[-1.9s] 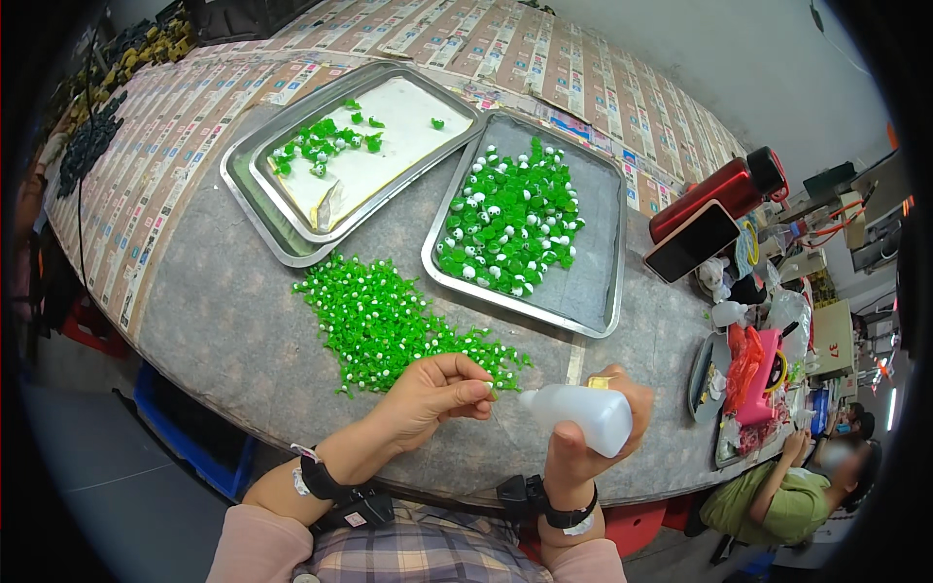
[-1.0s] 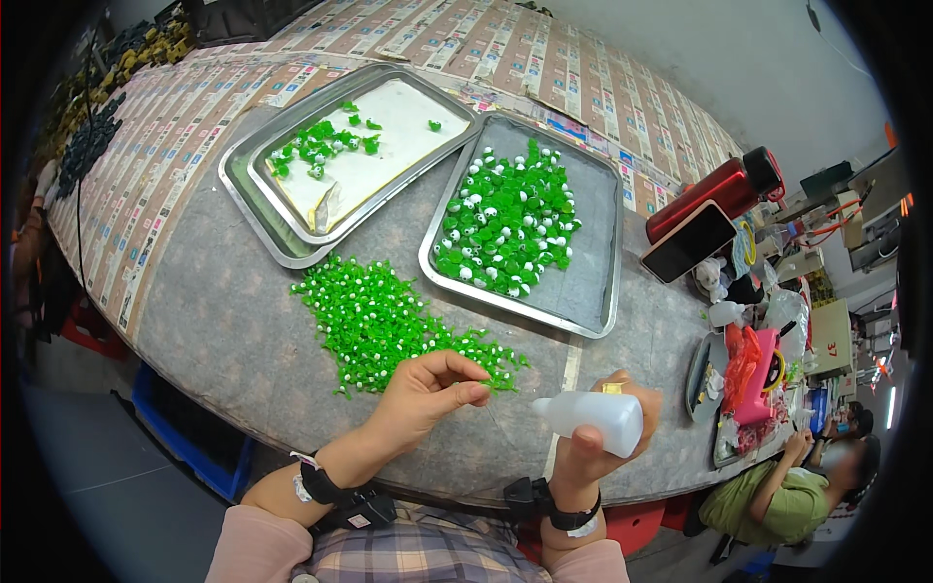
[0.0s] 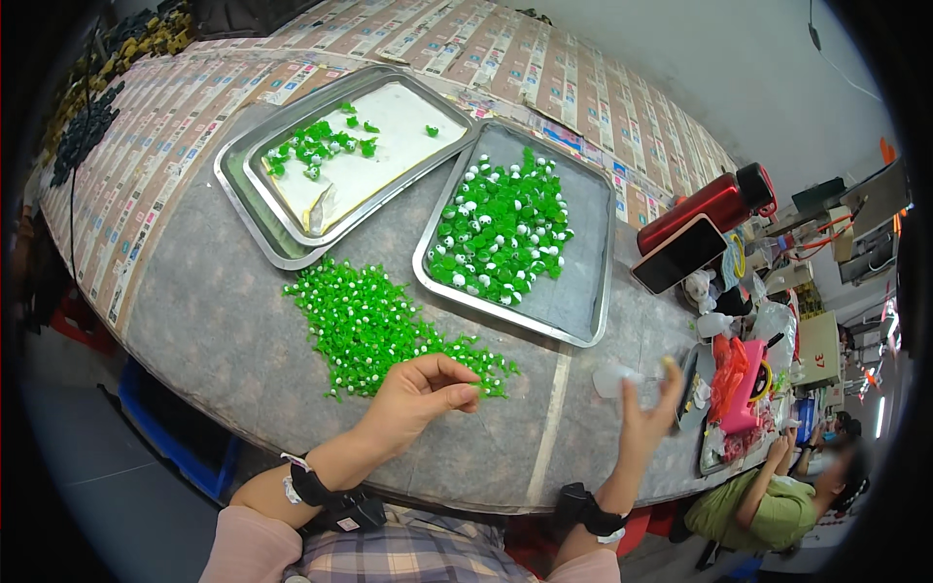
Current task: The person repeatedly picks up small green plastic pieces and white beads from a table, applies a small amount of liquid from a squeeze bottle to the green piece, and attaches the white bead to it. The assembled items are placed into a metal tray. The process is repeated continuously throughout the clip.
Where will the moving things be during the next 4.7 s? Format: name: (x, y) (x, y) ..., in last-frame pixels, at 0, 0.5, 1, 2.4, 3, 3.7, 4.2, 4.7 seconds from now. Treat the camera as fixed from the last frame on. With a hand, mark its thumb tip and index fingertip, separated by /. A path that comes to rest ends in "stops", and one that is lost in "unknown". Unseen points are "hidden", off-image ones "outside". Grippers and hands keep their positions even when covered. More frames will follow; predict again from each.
translucent white squeeze bottle: (615, 382) (615, 382) (615, 382) (615, 382) (615, 382) (615, 382) (652, 417) (583, 427)
white bead with green base: hidden (515, 290) (490, 393) (497, 402) hidden hidden hidden hidden
small green plastic piece: hidden hidden hidden hidden (512, 367) (479, 384) (480, 388) (478, 392)
left hand: (471, 391)/(472, 381) (468, 383)/(470, 376) (473, 398)/(478, 386) (478, 407)/(474, 401) (445, 351)/(459, 328) (465, 384)/(482, 373) (468, 388)/(479, 379) (469, 389)/(471, 387)
right hand: (642, 379)/(671, 364) (514, 298)/(527, 282) (494, 407)/(498, 381) (507, 405)/(501, 386) (520, 374)/(527, 368) (616, 386)/(650, 365) (646, 441)/(665, 395) (545, 451)/(603, 401)

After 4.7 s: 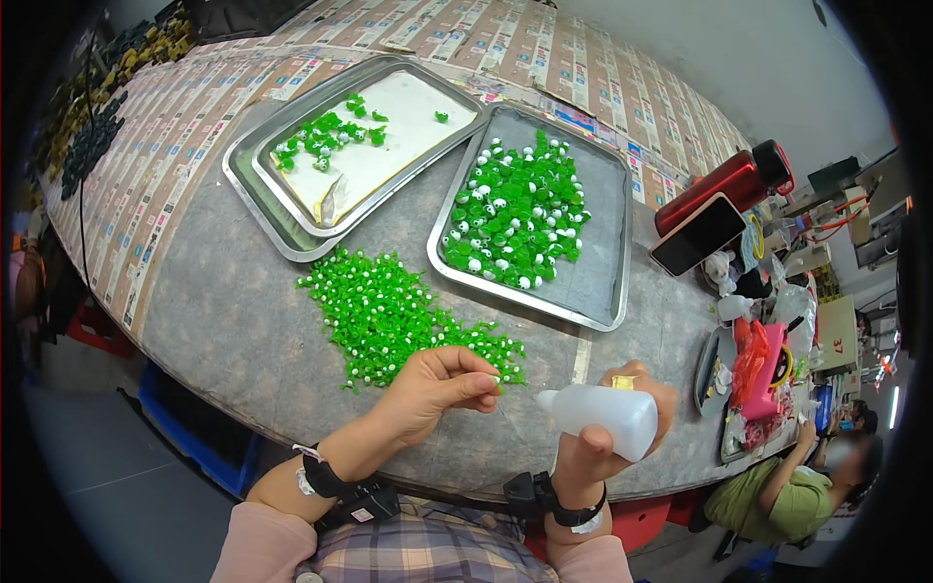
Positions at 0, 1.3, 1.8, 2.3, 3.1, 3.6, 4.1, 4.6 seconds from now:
translucent white squeeze bottle: (605, 417) (603, 410) (671, 362) (646, 352) stops
small green plastic piece: (497, 380) (497, 378) (492, 374) (485, 347) (490, 363) stops
white bead with green base: hidden hidden hidden hidden (530, 336) (507, 367) (511, 362) (505, 367)
left hand: (488, 378)/(490, 375) (486, 383)/(488, 371) (481, 377)/(484, 367) (472, 348)/(474, 341) (480, 364)/(483, 356) (488, 371)/(493, 359) (481, 363)/(486, 353) (487, 369)/(489, 363)
right hand: (566, 443)/(626, 389) (578, 431)/(618, 383) (668, 362)/(688, 346) (671, 351)/(702, 338) (536, 348)/(543, 324) (511, 378)/(514, 352) (515, 374)/(516, 351) (512, 381)/(515, 360)

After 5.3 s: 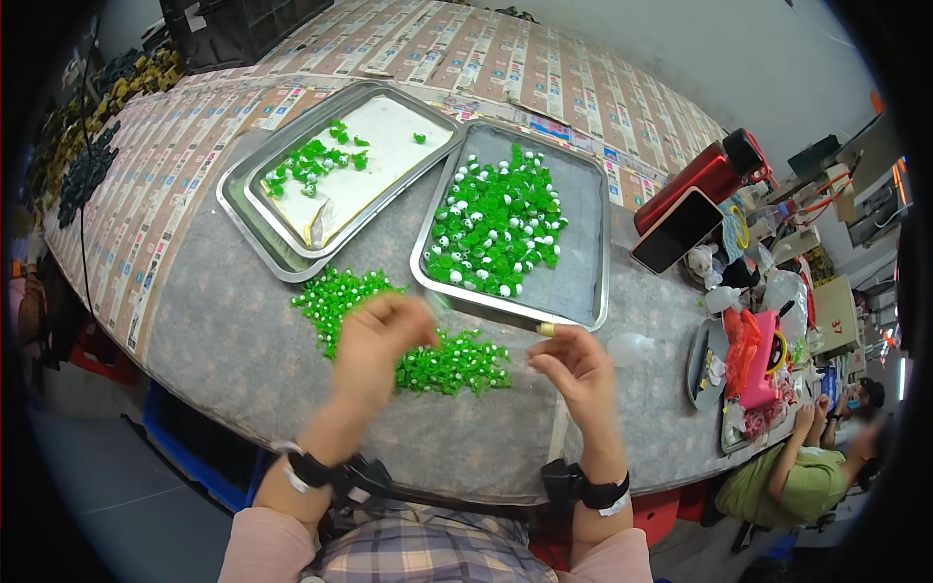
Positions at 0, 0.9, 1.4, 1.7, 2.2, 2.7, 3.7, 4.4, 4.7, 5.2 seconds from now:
translucent white squeeze bottle: (630, 348) (630, 348) (654, 347) (643, 378) (572, 392) (578, 385) (601, 395) (634, 346) stops
small green plastic piece: hidden (493, 389) (473, 369) (478, 373) (477, 374) (476, 371) (480, 375) (473, 367) (469, 362) (472, 369)
white bead with green base: hidden hidden hidden hidden hidden hidden hidden hidden (546, 252) (512, 323)
left hand: (421, 316)/(427, 311) (481, 395)/(487, 382) (463, 368)/(472, 360) (466, 371)/(472, 367) (465, 370)/(472, 371) (466, 369)/(469, 373) (468, 378)/(471, 368) (462, 367)/(463, 361) (459, 363)/(462, 356) (461, 373)/(464, 366)
right hand: (528, 371)/(527, 356) (623, 372)/(638, 360) (640, 353)/(647, 335) (634, 404)/(660, 352) (524, 415)/(586, 362) (539, 405)/(594, 358) (598, 399)/(639, 356) (662, 343)/(685, 326) (556, 263)/(561, 250) (518, 335)/(525, 313)

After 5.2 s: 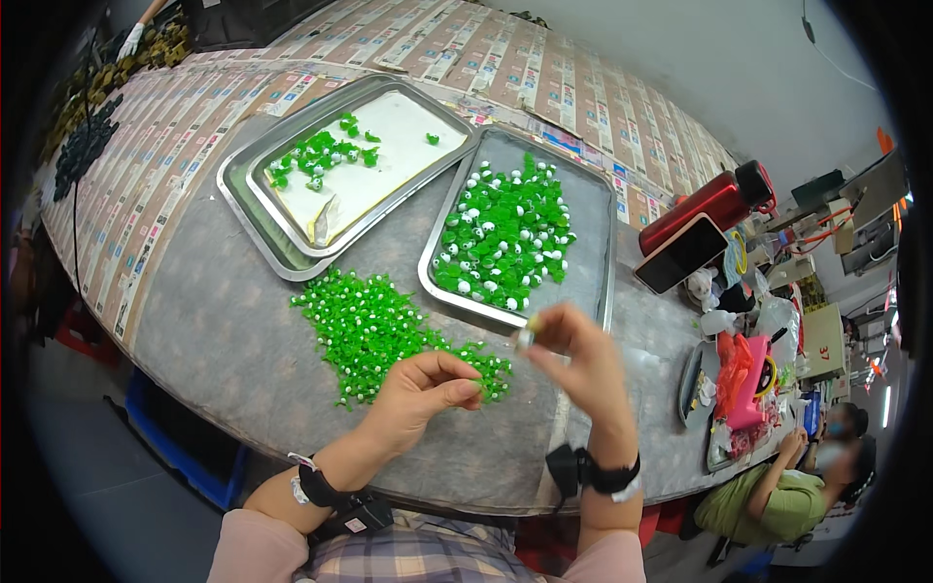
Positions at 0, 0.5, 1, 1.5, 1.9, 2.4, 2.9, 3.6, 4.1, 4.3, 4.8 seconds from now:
translucent white squeeze bottle: (638, 367) (638, 367) (638, 367) (638, 367) (638, 367) (638, 367) (638, 367) (638, 363) (629, 397) (598, 411) (579, 403)
small green plastic piece: (481, 383) (494, 399) (493, 392) (490, 398) (496, 405) hidden hidden hidden hidden hidden hidden
white bead with green base: (523, 338) (505, 401) (507, 393) (500, 399) (505, 405) (388, 258) hidden hidden hidden hidden hidden
small green plastic piece: hidden hidden hidden hidden hidden hidden (521, 374) (492, 386) (480, 383) stops
left hand: (470, 387)/(472, 379) (484, 402)/(491, 392) (481, 393)/(486, 386) (483, 400)/(486, 393) (488, 412)/(487, 403) (375, 272)/(372, 250) (494, 392)/(496, 371) (482, 385)/(486, 376) (469, 381)/(475, 378) stops
right hand: (528, 351)/(537, 329) (514, 413)/(518, 390) (513, 402)/(521, 384) (512, 401)/(510, 384) (514, 407)/(503, 390) (541, 368)/(544, 357) (524, 382)/(533, 376) (629, 366)/(648, 348) (626, 425)/(649, 370) (567, 446)/(621, 383) (527, 432)/(595, 376)

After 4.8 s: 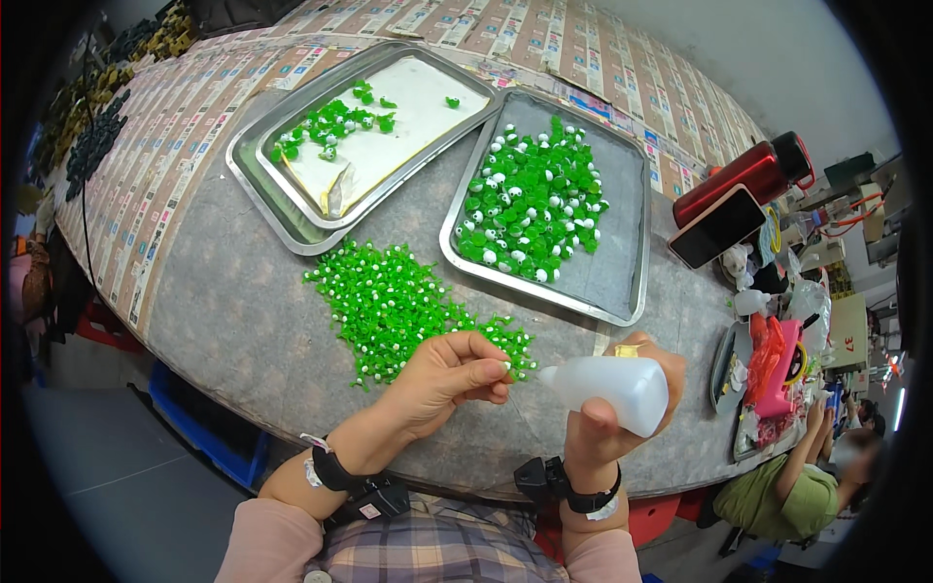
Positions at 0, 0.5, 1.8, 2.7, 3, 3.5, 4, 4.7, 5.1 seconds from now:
translucent white squeeze bottle: (612, 391) (636, 393) (668, 353) stops
small green plastic piece: (507, 366) (508, 365) (509, 359) (513, 364) (514, 361) (517, 380) (519, 384) hidden hidden
white bead with green base: hidden hidden hidden (535, 358) (533, 366) (528, 378) (529, 382) hidden hidden
small green plastic piece: hidden hidden hidden hidden hidden hidden hidden (534, 331) (515, 354)
left hand: (497, 363)/(499, 362) (497, 364)/(500, 363) (498, 362)/(500, 352) (500, 367)/(505, 357) (501, 364)/(506, 355) (510, 384)/(509, 373) (509, 389)/(508, 383) (494, 359)/(501, 336) (501, 362)/(512, 347)
right hand: (553, 423)/(630, 359) (611, 421)/(651, 360) (667, 357)/(691, 339) (541, 367)/(543, 342) (543, 375)/(547, 352) (535, 383)/(529, 356) (536, 387)/(528, 368) (545, 342)/(554, 333) (685, 375)/(704, 367)

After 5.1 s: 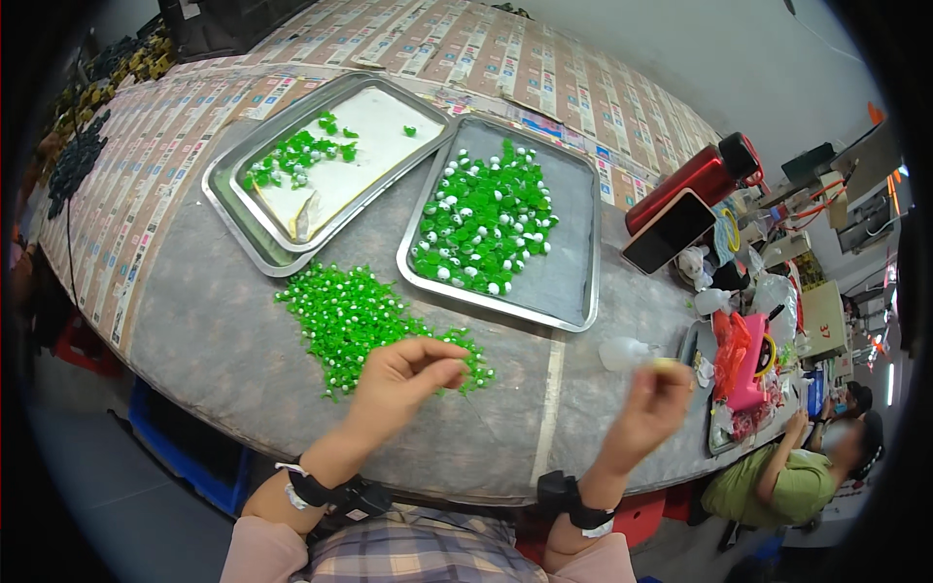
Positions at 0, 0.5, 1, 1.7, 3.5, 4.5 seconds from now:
translucent white squeeze bottle: (622, 354) (654, 348) (584, 380) (555, 386) (619, 349) (611, 346)
left hand: (456, 367)/(465, 354) (451, 367)/(462, 357) (452, 370)/(455, 367) (452, 369)/(455, 372) (454, 370)/(454, 361) (451, 370)/(454, 359)
right hand: (636, 370)/(654, 361) (640, 352)/(652, 332) (574, 410)/(614, 350) (516, 409)/(582, 359) (620, 350)/(639, 330) (483, 374)/(488, 348)

